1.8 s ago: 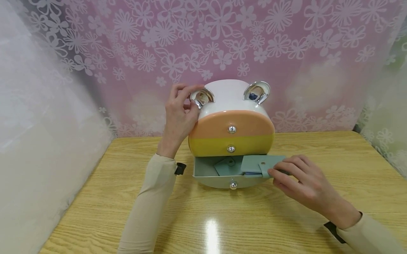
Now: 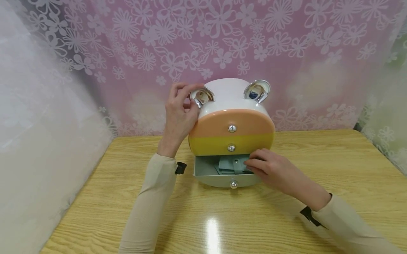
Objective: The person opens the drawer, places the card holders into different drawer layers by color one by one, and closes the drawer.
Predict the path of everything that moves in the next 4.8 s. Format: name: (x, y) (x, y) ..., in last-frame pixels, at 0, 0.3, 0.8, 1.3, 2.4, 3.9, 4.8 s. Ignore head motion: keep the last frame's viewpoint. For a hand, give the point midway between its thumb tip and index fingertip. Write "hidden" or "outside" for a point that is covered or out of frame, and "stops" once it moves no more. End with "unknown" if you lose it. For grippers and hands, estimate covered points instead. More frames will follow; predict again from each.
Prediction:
pale green drawer with silver knob: (230, 179) (230, 179) (230, 179) (228, 178) (227, 172) (227, 167) (227, 163)
right hand: (249, 168) (250, 172) (243, 186) (238, 187) (237, 178) (237, 172) (235, 168)

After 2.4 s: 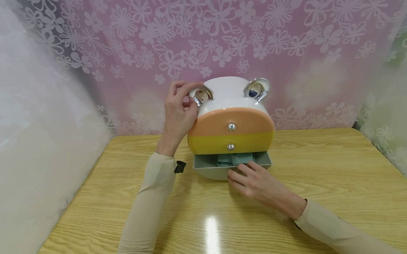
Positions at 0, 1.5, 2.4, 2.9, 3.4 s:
pale green drawer with silver knob: (226, 171) (227, 166) (227, 162) (226, 161) hidden
right hand: (237, 177) (236, 171) (234, 167) (234, 166) unknown

